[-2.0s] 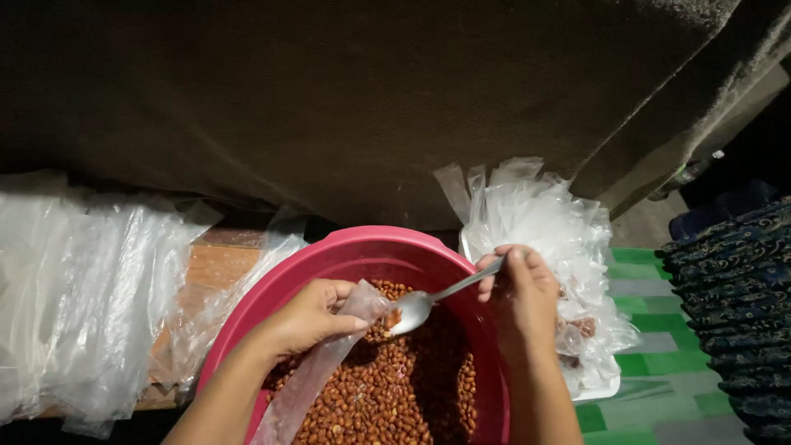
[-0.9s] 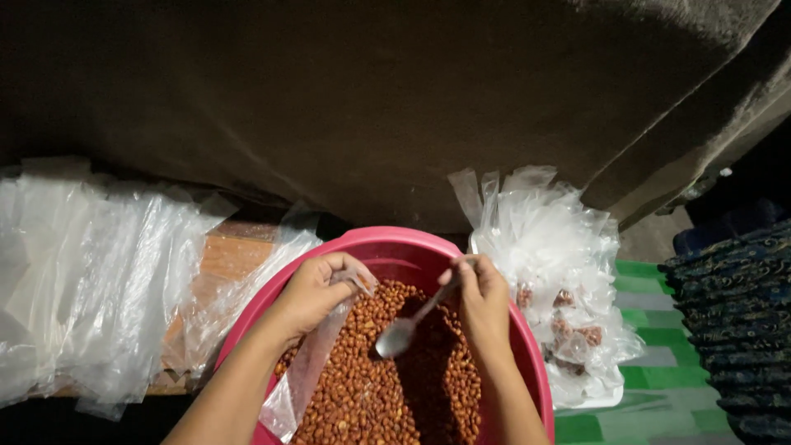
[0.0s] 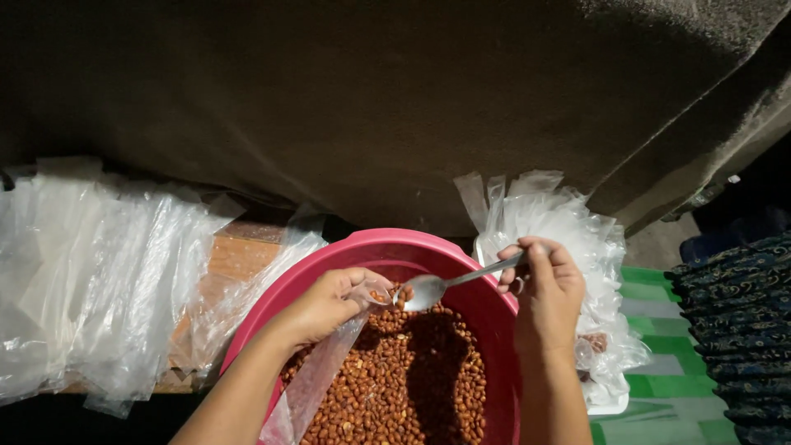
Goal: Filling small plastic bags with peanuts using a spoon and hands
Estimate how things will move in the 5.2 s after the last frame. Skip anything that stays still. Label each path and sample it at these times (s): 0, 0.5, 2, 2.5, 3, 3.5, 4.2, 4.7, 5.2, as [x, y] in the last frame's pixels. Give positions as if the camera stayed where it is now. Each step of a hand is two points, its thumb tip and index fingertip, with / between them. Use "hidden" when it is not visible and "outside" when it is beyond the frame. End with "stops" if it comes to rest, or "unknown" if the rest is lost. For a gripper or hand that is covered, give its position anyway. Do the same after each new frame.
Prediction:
metal spoon: [457, 279] [455, 273] [431, 265] [390, 339] [436, 295] [438, 265] [410, 373] stops
narrow clear plastic bag: [321, 366] [321, 363] [325, 365] [324, 361] [325, 362] [324, 372] [349, 346] [432, 276] [422, 315]
left hand: [360, 310]/[387, 288] [361, 301]/[382, 289] [388, 302]/[388, 293] [360, 287]/[376, 275] [364, 298]/[380, 277] [371, 308]/[385, 297] [367, 310]/[382, 294] [324, 254]/[327, 228] [324, 249]/[328, 229]
right hand: [538, 245]/[527, 243] [539, 253]/[520, 251] [490, 256]/[477, 243] [427, 289]/[413, 288] [506, 251]/[496, 252] [507, 251]/[496, 246] [402, 296]/[387, 285] [493, 292]/[479, 268] [484, 285]/[446, 294]

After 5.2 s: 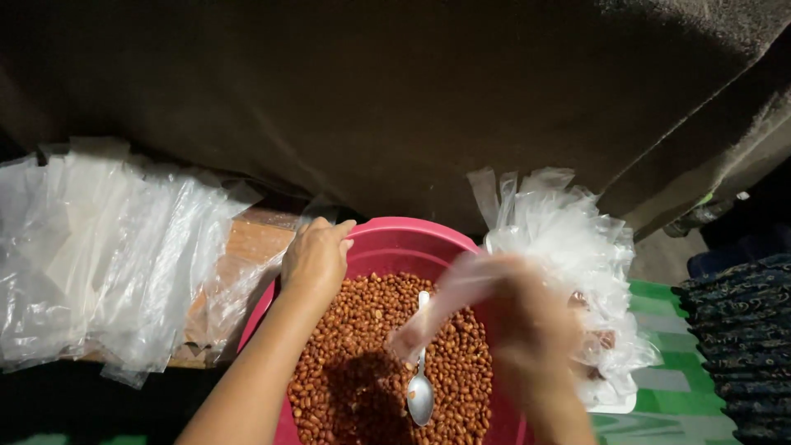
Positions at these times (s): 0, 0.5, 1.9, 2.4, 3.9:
narrow clear plastic bag: [439, 307] [411, 310] [428, 296] [377, 331] [600, 322]
left hand: [345, 243]/[350, 225] [337, 239]/[342, 223] [405, 311]/[417, 315] [394, 296]/[405, 300] [377, 294]/[370, 275]
right hand: [504, 270]/[469, 277] [447, 308]/[438, 294] [515, 279]/[510, 265] [412, 386]/[401, 380] [628, 308]/[633, 291]

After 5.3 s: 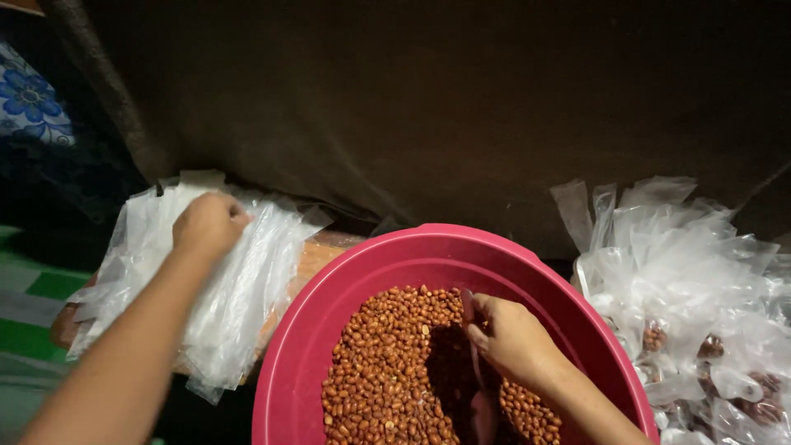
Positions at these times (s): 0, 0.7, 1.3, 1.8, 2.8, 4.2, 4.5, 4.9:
metal spoon: [477, 368] [496, 373] [496, 339] [487, 337] [493, 343] [522, 318] [526, 300] [516, 289]
narrow clear plastic bag: [241, 266] [281, 208] [324, 207] hidden hidden hidden hidden hidden
pink basin of peanuts: [447, 377] [447, 377] [447, 377] [447, 377] [447, 377] [441, 384] [426, 383] [422, 373]
left hand: [245, 217]/[239, 221] [294, 200]/[278, 180] [334, 182]/[339, 174] [274, 223]/[265, 221] [285, 219]/[286, 207] [357, 299]/[358, 275] [354, 295]/[355, 272] [366, 291]/[367, 268]
right hand: [475, 333]/[473, 331] [484, 324]/[487, 307] [492, 277]/[501, 266] [484, 290]/[489, 272] [488, 294]/[493, 284] [511, 295]/[516, 287] [513, 284]/[517, 278] [528, 267]/[523, 266]

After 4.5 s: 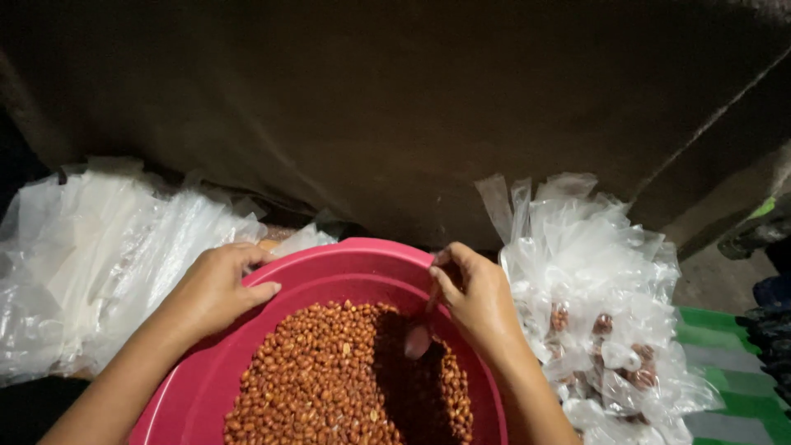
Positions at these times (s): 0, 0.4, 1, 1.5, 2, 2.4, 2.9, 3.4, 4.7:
metal spoon: [430, 309] [436, 306] [448, 308] [439, 309] [446, 291] [436, 277] [437, 307] [436, 308] [509, 218]
narrow clear plastic bag: hidden hidden [325, 215] [327, 304] [344, 262] [334, 297] [351, 250] [347, 269] [339, 306]
pink basin of peanuts: [344, 386] [342, 375] [348, 364] stops
left hand: [271, 295]/[274, 270] [285, 291]/[287, 266] [335, 246]/[329, 237] [354, 270]/[368, 260] [350, 261]/[368, 246] [358, 247]/[375, 235] [350, 247]/[369, 243] [360, 261]/[372, 218] [384, 280]/[400, 245]
right hand: [434, 277]/[438, 271] [448, 261]/[444, 259] [466, 242]/[458, 243] [454, 265]/[451, 266] [466, 256]/[463, 253] [451, 240]/[444, 238] [451, 267]/[445, 267] [448, 268]/[443, 267] [599, 168]/[583, 170]

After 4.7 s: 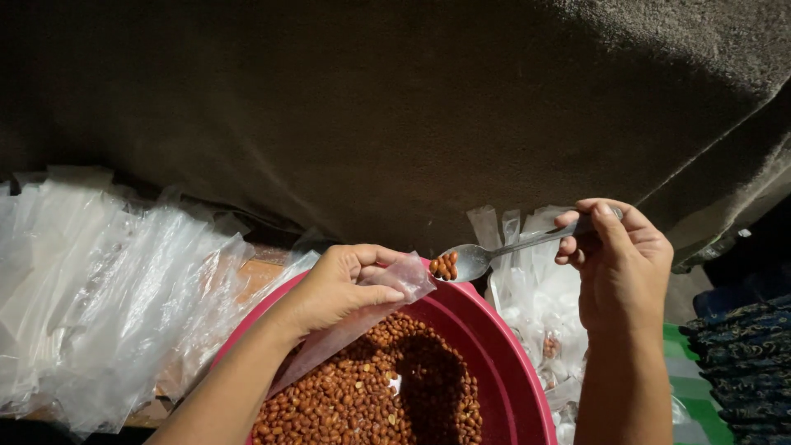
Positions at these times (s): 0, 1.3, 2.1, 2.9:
metal spoon: [519, 245] [456, 247] [448, 357] [431, 374]
narrow clear plastic bag: [349, 326] [336, 343] [343, 350] [342, 372]
left hand: [396, 301]/[409, 265] [401, 309]/[414, 279] [386, 315]/[405, 293] [377, 341]/[390, 310]
right hand: [606, 205]/[591, 206] [508, 195]/[497, 188] [478, 320]/[464, 320] [463, 337]/[454, 338]

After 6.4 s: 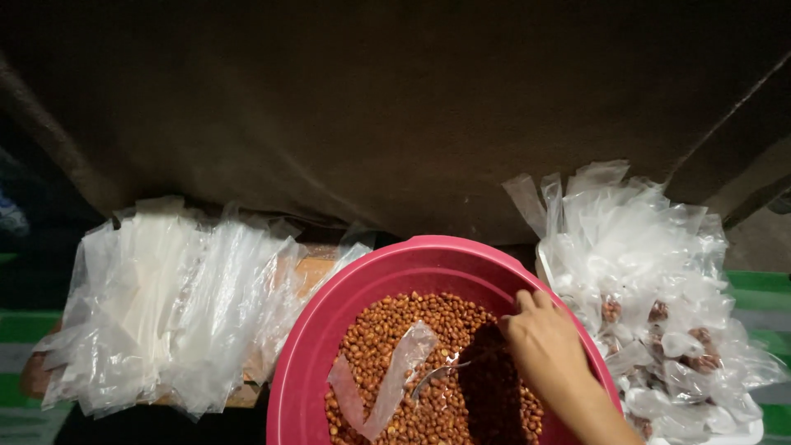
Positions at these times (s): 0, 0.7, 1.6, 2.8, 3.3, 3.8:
metal spoon: [460, 363] [468, 302] [487, 278] [451, 345] [464, 335] [496, 308]
narrow clear plastic bag: [386, 402] [380, 388] [392, 358] [374, 359] [371, 367] [368, 365]
left hand: outside [411, 345]/[395, 351] [406, 333]/[415, 302] [390, 333]/[405, 306] [388, 336]/[404, 316] [390, 335]/[391, 332]
right hand: [517, 330]/[516, 333] [494, 266]/[484, 270] [541, 246]/[518, 250] [479, 306]/[469, 310] [499, 296]/[490, 303] [557, 281]/[542, 280]

